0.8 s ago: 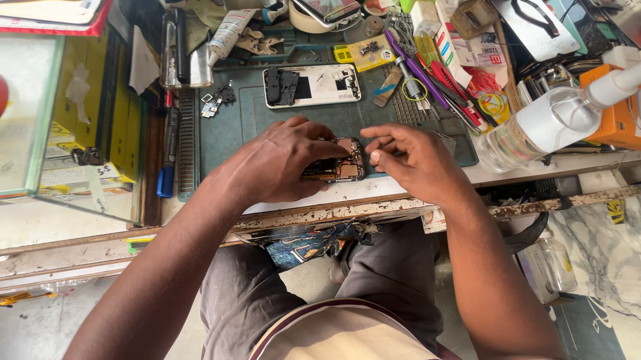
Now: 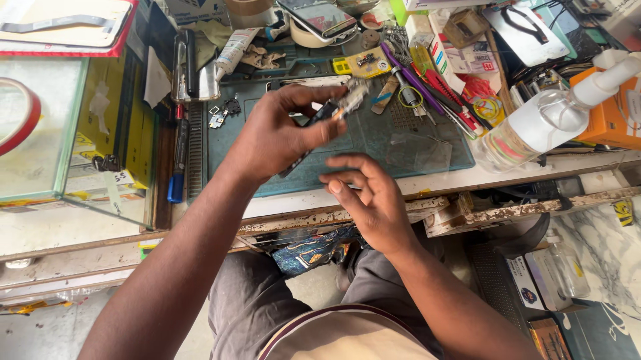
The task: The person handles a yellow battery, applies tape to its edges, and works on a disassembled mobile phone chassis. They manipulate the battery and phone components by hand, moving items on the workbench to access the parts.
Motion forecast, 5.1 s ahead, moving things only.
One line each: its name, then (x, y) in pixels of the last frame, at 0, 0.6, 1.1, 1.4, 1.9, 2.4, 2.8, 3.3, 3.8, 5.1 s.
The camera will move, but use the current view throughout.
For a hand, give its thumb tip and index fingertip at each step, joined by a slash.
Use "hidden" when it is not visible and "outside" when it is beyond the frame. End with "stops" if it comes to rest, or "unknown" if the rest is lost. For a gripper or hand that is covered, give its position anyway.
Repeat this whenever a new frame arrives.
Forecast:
opened phone chassis with black battery: (320, 122) (318, 127) (309, 119) (312, 113) (322, 116) (323, 137) (309, 155) (313, 166) (308, 163) (300, 154)
left hand: (341, 131)/(342, 95) (339, 125)/(316, 92) (340, 129)/(306, 83) (345, 136)/(313, 81) (344, 140)/(323, 87) (333, 136)/(319, 95) (316, 156)/(306, 114) (322, 168)/(310, 125) (314, 159)/(296, 115) (305, 151)/(281, 110)
right hand: (336, 187)/(335, 166) (296, 190)/(316, 155) (302, 185)/(316, 156) (304, 184)/(318, 157) (315, 178)/(320, 155) (324, 177)/(322, 168) (340, 177)/(327, 179) (346, 153)/(333, 165) (333, 190)/(323, 156) (324, 200)/(318, 160)

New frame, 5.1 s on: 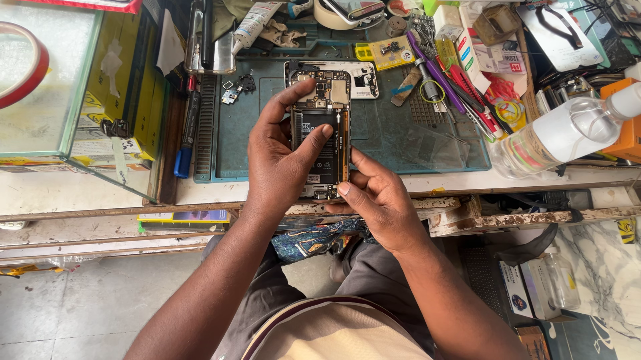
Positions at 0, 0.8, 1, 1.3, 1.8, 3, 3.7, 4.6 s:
opened phone chassis with black battery: (322, 134) (320, 136) (320, 136) (320, 138) (322, 140) (325, 139) (332, 133) (321, 102)
left hand: (328, 130)/(308, 84) (327, 132)/(307, 86) (329, 133)/(308, 87) (329, 134)/(307, 88) (330, 133)/(310, 88) (332, 130)/(314, 89) (342, 136)/(324, 81) (265, 75)/(276, 70)
right hand: (342, 184)/(338, 142) (344, 184)/(338, 143) (344, 185)/(338, 143) (344, 185)/(338, 143) (355, 181)/(339, 145) (361, 181)/(339, 147) (351, 181)/(349, 138) (375, 150)/(343, 109)

